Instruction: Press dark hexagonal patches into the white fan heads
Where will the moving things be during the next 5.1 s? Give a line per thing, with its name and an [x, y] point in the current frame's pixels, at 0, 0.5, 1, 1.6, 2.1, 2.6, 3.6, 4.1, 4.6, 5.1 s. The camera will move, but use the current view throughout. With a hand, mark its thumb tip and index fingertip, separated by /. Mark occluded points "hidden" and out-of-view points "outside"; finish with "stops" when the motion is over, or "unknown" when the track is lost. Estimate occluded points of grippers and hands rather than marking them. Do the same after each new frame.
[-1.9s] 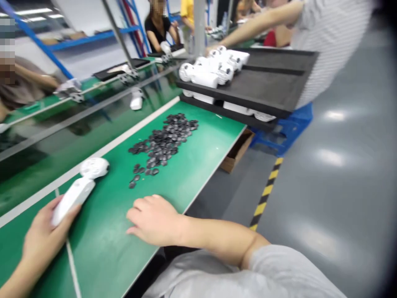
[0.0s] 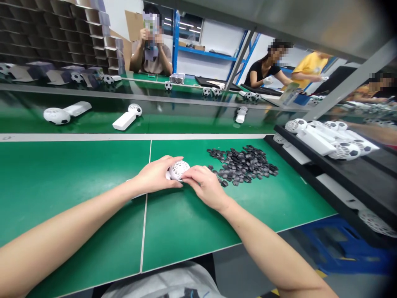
white handheld soccer-ball fan: [165, 174] [165, 174] [165, 174] [167, 175] [166, 169] [165, 169] [167, 165] [172, 166] [174, 166] [175, 167]
dark hexagonal patch: [182, 180] [180, 178] [179, 178] [181, 180] [172, 179] [172, 178] [164, 175] hidden hidden hidden
dark hexagonal patch: hidden hidden hidden hidden [208, 169] [196, 171] [176, 181] [165, 178] [167, 180] [167, 181]
dark hexagonal patch: hidden hidden hidden hidden hidden hidden hidden hidden [201, 162] [191, 170]
left hand: [183, 185]/[184, 159] [185, 182]/[183, 159] [184, 183]/[183, 159] [181, 182]/[184, 162] [166, 173]/[185, 163] [171, 180]/[184, 163] [180, 186]/[183, 165] [179, 188]/[184, 169] [179, 189]/[184, 170] [178, 191]/[185, 172]
right hand: [184, 179]/[181, 180] [183, 179]/[182, 180] [182, 178]/[182, 179] [193, 166]/[193, 160] [214, 168]/[210, 170] [198, 171]/[196, 171] [209, 158]/[208, 161] [208, 170]/[206, 169] [201, 164]/[200, 162] [194, 171]/[190, 169]

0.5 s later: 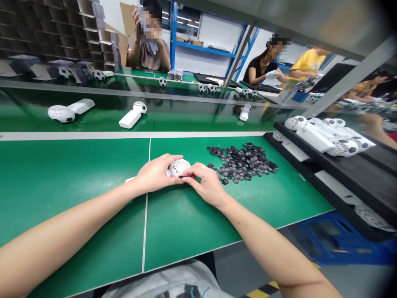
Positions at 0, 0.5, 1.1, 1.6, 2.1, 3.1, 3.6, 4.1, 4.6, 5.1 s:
white handheld soccer-ball fan: [165, 172] [166, 172] [167, 173] [166, 167] [166, 168] [167, 163] [172, 164] [174, 164] stops
dark hexagonal patch: [181, 176] [180, 176] [182, 178] [173, 177] [173, 177] [164, 173] hidden hidden hidden hidden
dark hexagonal patch: hidden hidden hidden [208, 167] [197, 169] [176, 180] [166, 177] [167, 179] [168, 180] [168, 182]
dark hexagonal patch: hidden hidden hidden hidden hidden hidden hidden [202, 160] [192, 168] [189, 175]
left hand: [185, 180]/[183, 157] [185, 181]/[183, 157] [182, 180]/[184, 160] [166, 171]/[186, 161] [171, 179]/[185, 161] [180, 185]/[183, 163] [180, 186]/[184, 167] [180, 187]/[184, 168] [179, 189]/[186, 170] [177, 189]/[183, 167]
right hand: [183, 178]/[183, 178] [183, 177]/[183, 177] [194, 165]/[193, 158] [214, 165]/[211, 168] [200, 169]/[197, 169] [210, 156]/[209, 158] [208, 168]/[206, 167] [201, 162]/[200, 159] [195, 169]/[190, 167] [193, 176]/[187, 175]

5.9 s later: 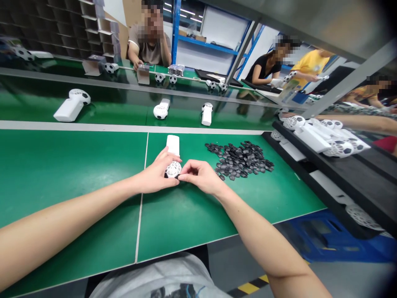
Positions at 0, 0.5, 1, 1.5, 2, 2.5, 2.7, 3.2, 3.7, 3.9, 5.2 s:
white handheld soccer-ball fan: [173, 159] [174, 159] [175, 160] [181, 166] [182, 167] [183, 167] [183, 166] [175, 139] [184, 113] stops
white handheld soccer-ball fan: [161, 108] [161, 108] [161, 108] [161, 108] [161, 108] [161, 108] [161, 108] [161, 108] [161, 108] [234, 103] [92, 169]
dark hexagonal patch: [178, 177] [177, 177] [172, 175] [163, 179] hidden hidden hidden hidden hidden hidden hidden
dark hexagonal patch: hidden hidden hidden [207, 161] [183, 171] [175, 179] [174, 176] hidden hidden hidden hidden
left hand: [176, 182]/[180, 165] [179, 182]/[181, 166] [176, 181]/[180, 164] [169, 185]/[179, 166] [166, 184]/[179, 168] [174, 185]/[180, 169] [175, 179]/[180, 169] [167, 146]/[168, 138] [189, 118]/[191, 103] [208, 121]/[211, 107] [117, 169]/[102, 144]
right hand: [178, 179]/[182, 177] [177, 177]/[183, 175] [202, 161]/[203, 162] [202, 166]/[200, 164] [187, 175]/[182, 175] [179, 178]/[174, 181] [177, 176]/[175, 178] [211, 164]/[213, 161] [218, 165]/[218, 167] [217, 165]/[218, 167] [198, 168]/[198, 168]

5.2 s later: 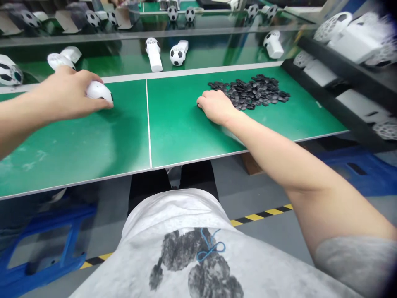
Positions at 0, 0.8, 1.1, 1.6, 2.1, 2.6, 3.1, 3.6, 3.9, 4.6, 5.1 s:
white handheld soccer-ball fan: [93, 94] [151, 116] [167, 122] [171, 125] [173, 125] [170, 126] [170, 126] [171, 126] [164, 122] [165, 118] [172, 118]
dark hexagonal patch: [199, 104] [191, 97] [184, 100] [177, 108] [177, 108] [177, 110] [177, 109] [178, 114] [172, 117] [171, 114] [170, 114]
dark hexagonal patch: hidden hidden hidden hidden hidden hidden hidden hidden hidden [217, 107] [199, 107]
left hand: [117, 98]/[99, 82] [167, 116]/[158, 97] [177, 120]/[176, 95] [181, 118]/[181, 94] [182, 118]/[181, 94] [181, 116]/[179, 91] [182, 113]/[180, 92] [182, 116]/[182, 96] [167, 112]/[186, 99] [166, 109]/[185, 99] [171, 119]/[186, 98]
right hand: [199, 104]/[201, 107] [192, 98]/[192, 98] [185, 99]/[187, 102] [179, 109]/[182, 108] [180, 109]/[185, 107] [180, 112]/[181, 95] [179, 109]/[181, 95] [190, 100]/[190, 95] [207, 106]/[206, 108] [216, 110]/[212, 110] [206, 106]/[195, 108]

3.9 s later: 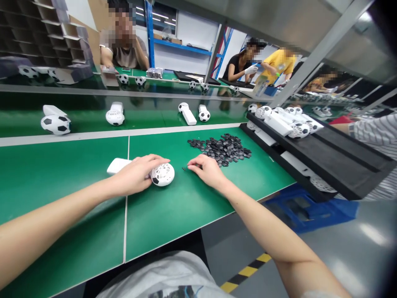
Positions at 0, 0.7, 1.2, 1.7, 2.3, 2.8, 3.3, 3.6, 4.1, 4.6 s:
white handheld soccer-ball fan: [145, 171] [148, 168] [153, 167] [153, 166] [156, 166] [162, 166] [162, 165] stops
dark hexagonal patch: hidden [198, 166] [182, 172] [167, 179] [165, 181] [155, 181] hidden hidden hidden hidden
dark hexagonal patch: hidden hidden hidden hidden [197, 159] [182, 172] [165, 181] [166, 184] [168, 180] [168, 181]
left hand: [150, 177]/[169, 162] [149, 173]/[169, 161] [154, 182]/[169, 160] [170, 185]/[170, 163] [170, 187]/[170, 163] [167, 189]/[173, 168] [168, 187]/[175, 171] [168, 188]/[173, 171] [171, 184]/[174, 168] [171, 184]/[174, 167]
right hand: [189, 166]/[188, 167] [198, 169]/[194, 168] [189, 172]/[178, 172] [168, 178]/[167, 174] [193, 163]/[193, 163] [186, 171]/[178, 172] [168, 179]/[168, 173] [166, 183]/[169, 175] [168, 178]/[171, 173] [169, 179]/[170, 174]

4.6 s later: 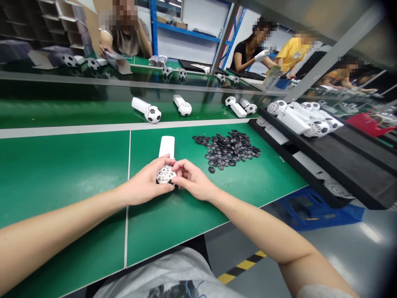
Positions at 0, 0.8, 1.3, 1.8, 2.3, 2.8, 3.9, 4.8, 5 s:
white handheld soccer-ball fan: [166, 161] [170, 163] [169, 166] [162, 166] [161, 166] [162, 163] [157, 100] stops
white handheld soccer-ball fan: [182, 104] [182, 104] [182, 104] [182, 104] [182, 104] [182, 104] [220, 101] [174, 163] [162, 169]
dark hexagonal patch: [171, 181] [165, 184] [153, 180] [146, 178] [146, 177] hidden hidden hidden hidden
dark hexagonal patch: hidden hidden [210, 155] [180, 171] [172, 170] [160, 174] hidden hidden hidden
left hand: [174, 185]/[178, 166] [168, 187]/[176, 166] [161, 184]/[167, 165] [152, 182]/[161, 162] [153, 182]/[161, 164] [162, 177]/[160, 165] [146, 123]/[137, 109] [171, 171]/[175, 145] [165, 172]/[164, 156]
right hand: [172, 179]/[173, 173] [187, 164]/[188, 165] [206, 157]/[207, 157] [182, 171]/[182, 173] [173, 172]/[171, 174] [163, 173]/[162, 176] [225, 106]/[229, 103] [180, 157]/[174, 148] [192, 136]/[193, 133]

